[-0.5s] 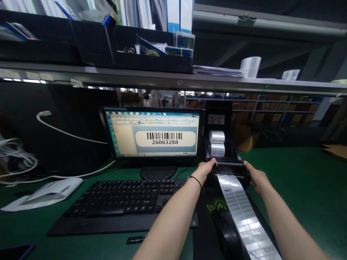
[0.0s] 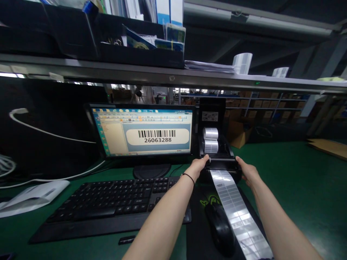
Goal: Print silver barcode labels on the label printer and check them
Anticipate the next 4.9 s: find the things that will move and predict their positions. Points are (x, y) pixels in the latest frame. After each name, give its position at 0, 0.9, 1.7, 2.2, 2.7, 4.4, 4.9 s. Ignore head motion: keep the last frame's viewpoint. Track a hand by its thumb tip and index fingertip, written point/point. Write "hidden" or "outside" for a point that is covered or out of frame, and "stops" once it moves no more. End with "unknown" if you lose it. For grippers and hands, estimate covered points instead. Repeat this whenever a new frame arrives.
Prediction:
black computer mouse: (220, 227) (220, 227) (220, 227) (220, 227) (207, 227) (201, 226) (201, 226)
silver barcode label strip: (236, 211) (236, 211) (247, 188) (238, 195) (223, 210) stops
right hand: (235, 158)/(237, 166) (236, 159)/(237, 166) (243, 179)/(243, 184) (242, 179)/(237, 181) (218, 242)/(214, 243) (262, 174)/(255, 167) (238, 165)/(230, 168)

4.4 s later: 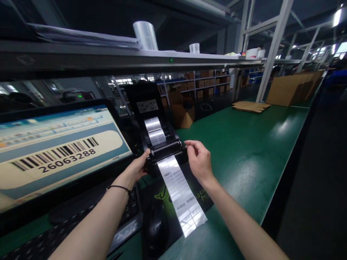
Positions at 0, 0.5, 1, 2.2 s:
right hand: (189, 150)/(184, 146) (181, 147)/(178, 152) (181, 146)/(180, 147) (181, 145)/(184, 146)

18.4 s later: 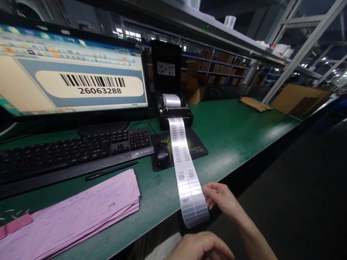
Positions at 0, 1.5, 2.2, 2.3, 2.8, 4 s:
silver barcode label strip: (185, 172) (186, 160) (186, 158) (186, 158) (186, 157) (192, 192)
left hand: outside (206, 176)/(204, 179) (208, 178)/(205, 183) (208, 178)/(204, 183) (208, 175)/(205, 181) (198, 220)/(194, 209)
right hand: (202, 187)/(203, 194) (207, 184)/(207, 187) (209, 182)/(209, 186) (210, 183)/(209, 186) (213, 184)/(209, 185) (216, 231)/(212, 216)

